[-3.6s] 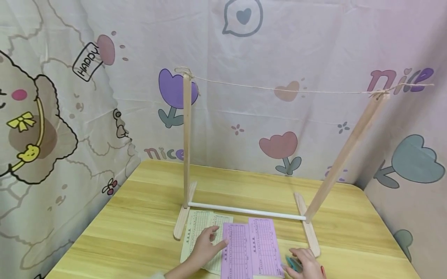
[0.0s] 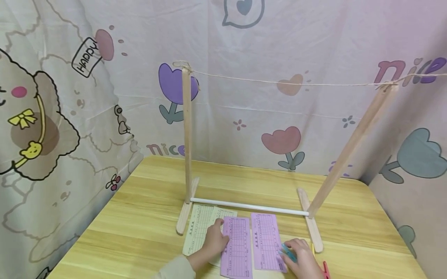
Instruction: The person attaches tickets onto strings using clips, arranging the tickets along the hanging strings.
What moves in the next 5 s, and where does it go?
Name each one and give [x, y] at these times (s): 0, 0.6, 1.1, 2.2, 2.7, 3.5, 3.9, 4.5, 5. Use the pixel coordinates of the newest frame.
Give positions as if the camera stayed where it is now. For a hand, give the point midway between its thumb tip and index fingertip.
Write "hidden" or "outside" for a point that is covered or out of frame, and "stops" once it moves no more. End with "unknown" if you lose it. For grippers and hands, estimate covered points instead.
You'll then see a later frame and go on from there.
purple paper ticket: [236, 247] [237, 247] [236, 247] [236, 246] [236, 243] [238, 242] [238, 237] [234, 229] [227, 217]
blue clothespin: [288, 253] [291, 253] [291, 253] [290, 253] [289, 253] [289, 248] [285, 237] [284, 223] [279, 211]
left hand: [222, 232] [222, 225] [222, 222] [222, 221] [221, 220] [220, 219] [221, 220] [219, 211] [213, 201]
right hand: [279, 256] [280, 257] [280, 256] [279, 255] [279, 255] [280, 249] [280, 240] [279, 226] [275, 212]

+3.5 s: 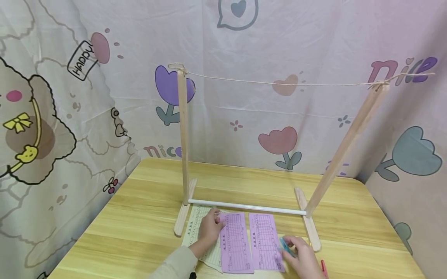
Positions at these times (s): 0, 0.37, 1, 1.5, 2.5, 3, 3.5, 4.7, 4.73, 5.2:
purple paper ticket: [236, 243] [236, 237] [232, 230] [225, 218] [213, 181] [210, 170] [209, 152] [204, 122] stops
blue clothespin: [287, 247] [283, 236] [281, 222] [276, 211] [261, 171] [254, 147] [244, 118] [215, 62] [215, 62] [209, 65]
left hand: [218, 220] [219, 221] [216, 212] [210, 203] [197, 166] [193, 153] [190, 135] [183, 99] stops
right hand: [278, 248] [277, 240] [276, 226] [272, 211] [258, 171] [252, 146] [243, 114] [212, 56] [212, 56] [208, 59]

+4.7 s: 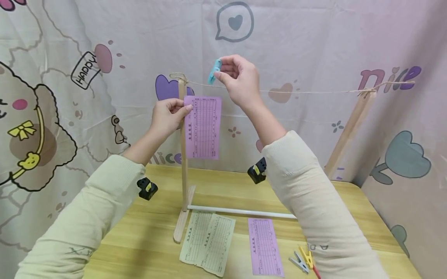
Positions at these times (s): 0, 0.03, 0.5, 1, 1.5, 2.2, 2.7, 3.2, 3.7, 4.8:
purple paper ticket: [203, 128] [203, 128] [204, 128] [204, 129] [205, 129] [206, 126] [206, 122] [214, 120] [211, 121] [210, 122]
blue clothespin: [214, 71] [214, 71] [208, 75] [208, 82] [209, 83] [202, 88] [205, 87] [209, 88] stops
left hand: [184, 107] [184, 107] [186, 105] [186, 106] [187, 106] [188, 102] [186, 104] [182, 110] [183, 117] [200, 143]
right hand: [212, 66] [211, 66] [207, 69] [205, 74] [207, 73] [199, 79] [200, 76] [203, 78] [207, 77] [238, 107]

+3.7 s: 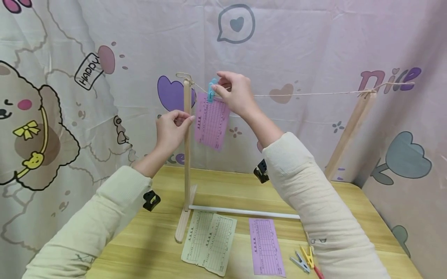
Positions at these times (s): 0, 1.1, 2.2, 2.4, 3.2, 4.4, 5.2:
left hand: [186, 117] [202, 143] [199, 177] [198, 182] [197, 200] [200, 221] [204, 228]
right hand: [210, 78] [240, 107] [265, 160] [267, 169] [279, 201] [294, 245] [291, 260]

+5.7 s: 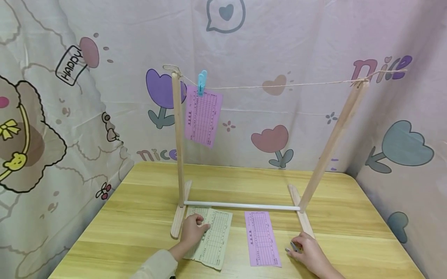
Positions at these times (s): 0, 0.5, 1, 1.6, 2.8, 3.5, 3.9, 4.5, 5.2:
pale yellow paper ticket: [214, 239] [213, 238] [213, 238] [213, 239] [213, 237] [216, 230] [218, 224] [222, 201] [226, 188]
gray clothespin: [294, 246] [293, 245] [292, 239] [290, 233] [283, 231] [279, 220] [276, 211] [276, 191] [274, 178]
left hand: [202, 226] [201, 226] [201, 227] [201, 228] [201, 224] [202, 218] [204, 211] [206, 191] [208, 178]
right hand: [287, 255] [287, 251] [286, 244] [285, 236] [278, 234] [274, 221] [271, 210] [272, 190] [270, 176]

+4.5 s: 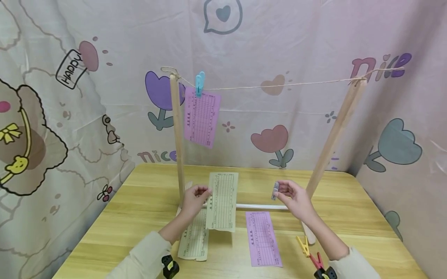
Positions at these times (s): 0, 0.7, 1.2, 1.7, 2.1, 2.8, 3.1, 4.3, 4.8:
pale yellow paper ticket: [222, 201] [225, 189] [228, 173] [231, 164] [233, 155] [235, 145] [237, 138] [240, 130] [241, 131]
gray clothespin: [275, 191] [273, 178] [270, 166] [267, 160] [268, 148] [273, 119] [271, 102] [246, 75] [244, 77]
left hand: [206, 191] [208, 178] [210, 162] [213, 154] [214, 145] [215, 134] [217, 127] [220, 120] [221, 120]
right hand: [272, 190] [269, 176] [267, 164] [265, 158] [265, 146] [273, 115] [271, 99] [244, 68] [241, 71]

